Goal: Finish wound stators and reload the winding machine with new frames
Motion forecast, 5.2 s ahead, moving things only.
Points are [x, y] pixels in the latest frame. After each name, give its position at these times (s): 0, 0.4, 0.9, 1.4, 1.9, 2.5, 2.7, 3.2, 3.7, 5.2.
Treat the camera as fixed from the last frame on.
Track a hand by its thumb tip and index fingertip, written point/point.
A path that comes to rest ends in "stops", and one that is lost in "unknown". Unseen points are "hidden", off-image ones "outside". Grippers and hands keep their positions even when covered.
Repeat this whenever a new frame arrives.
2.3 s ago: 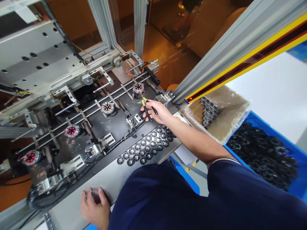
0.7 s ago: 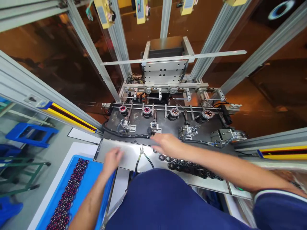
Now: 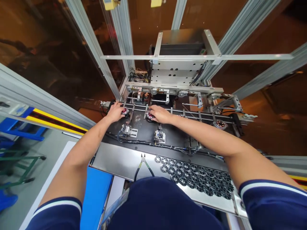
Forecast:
red-wound stator: [124, 111] [124, 111] [123, 111] [124, 110] [134, 174] [140, 177] [140, 177] [120, 157] stops
red-wound stator: [151, 115] [150, 115] [151, 113] [165, 136] [168, 180] [171, 189] [168, 189] [140, 165] [126, 157] [126, 157]
copper-wound stator: [182, 118] [182, 118] [182, 118] [182, 118] [182, 118] [182, 118] [182, 118] [182, 118] [182, 118] [188, 118]
left hand: [124, 115]/[124, 112] [125, 112]/[125, 109] [127, 113]/[124, 112] [127, 113]/[125, 111] [137, 177]/[125, 196] [145, 181]/[129, 180] [145, 182]/[131, 179] [124, 158]/[116, 152] [119, 161]/[115, 154] [191, 118]/[188, 118]
right hand: [152, 118]/[150, 114] [151, 118]/[149, 115] [150, 117]/[151, 115] [163, 143]/[161, 141] [167, 185]/[167, 189] [168, 199]/[168, 199] [167, 198]/[166, 196] [139, 168]/[139, 167] [142, 162]/[140, 160] [215, 128]/[214, 123]

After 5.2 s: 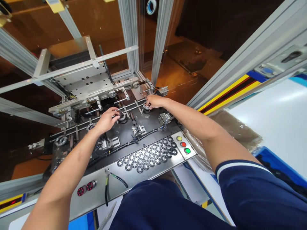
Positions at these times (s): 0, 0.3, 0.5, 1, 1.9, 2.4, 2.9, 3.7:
copper-wound stator: [118, 116] [113, 128] [109, 142] [82, 174] [83, 200] [83, 203] [85, 198] [85, 198]
copper-wound stator: [147, 105] [148, 106] [147, 106] [146, 103] [96, 196] stops
unwound black stator frame: [120, 162] [120, 162] [120, 162] [120, 162] [120, 162] [120, 162] [120, 162] [107, 176]
left hand: [119, 115]/[120, 116] [115, 134]/[107, 131] [112, 147]/[98, 147] [89, 178]/[63, 183] [85, 206]/[76, 204] [89, 202]/[78, 201] [79, 218]/[63, 218] [81, 211]/[79, 198]

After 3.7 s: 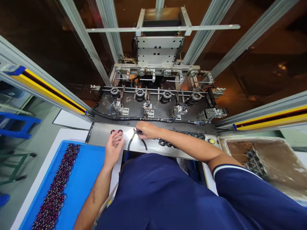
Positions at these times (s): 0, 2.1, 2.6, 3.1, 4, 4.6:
unwound black stator frame: [138, 131] hidden hidden [114, 90] stops
unwound black stator frame: [153, 137] [153, 137] [153, 137] [153, 137] [151, 139] [133, 139]
left hand: [123, 137]/[120, 130] [127, 135]/[114, 125] [120, 135]/[106, 126] [116, 140]/[96, 132] [138, 145]/[133, 137] [129, 137]/[131, 133]

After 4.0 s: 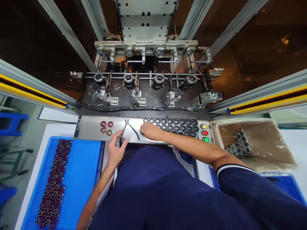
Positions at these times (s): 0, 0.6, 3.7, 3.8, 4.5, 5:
unwound black stator frame: [143, 130] [120, 133] [127, 77] stops
unwound black stator frame: hidden hidden [155, 131] [155, 131] [148, 133] [142, 133]
left hand: [128, 138]/[123, 130] [113, 132]/[118, 127] [140, 136]/[141, 131] [148, 138]/[150, 133] [149, 134]/[145, 131] [143, 136]/[142, 129]
right hand: [142, 133]/[142, 132] [120, 135]/[118, 133] [129, 77]/[134, 80] [126, 73]/[132, 78] [154, 135]/[149, 127] [149, 132]/[143, 131]

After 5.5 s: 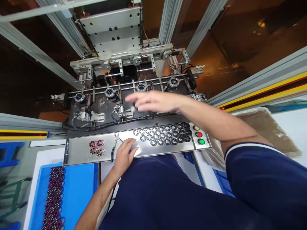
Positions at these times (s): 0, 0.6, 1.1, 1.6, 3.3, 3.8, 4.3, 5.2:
unwound black stator frame: [135, 113] [140, 89] [139, 90] hidden [143, 89] stops
unwound black stator frame: [143, 138] [140, 143] [138, 141] [113, 141] hidden hidden [174, 82] [175, 85]
left hand: [136, 147]/[136, 139] [142, 144]/[139, 143] [141, 143]/[139, 140] [113, 149]/[109, 140] [130, 146]/[123, 137] [130, 147]/[124, 139] [126, 146]/[121, 138] [114, 149]/[111, 145]
right hand: [136, 109]/[137, 115] [142, 86]/[141, 88] [141, 89]/[140, 90] unknown

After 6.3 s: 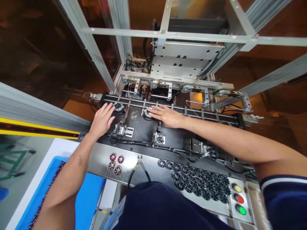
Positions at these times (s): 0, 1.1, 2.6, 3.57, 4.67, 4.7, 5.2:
left hand: [114, 116]/[115, 107] [104, 159]/[94, 146] [113, 150]/[92, 136] [110, 158]/[101, 149] [111, 156]/[110, 151] [111, 156]/[110, 152] [108, 159]/[108, 153]
right hand: [162, 118]/[147, 114] [168, 179]/[152, 169] [228, 215]/[240, 207] [236, 204]/[240, 196] [212, 214]/[214, 197] [212, 214]/[214, 197] [231, 202]/[234, 190]

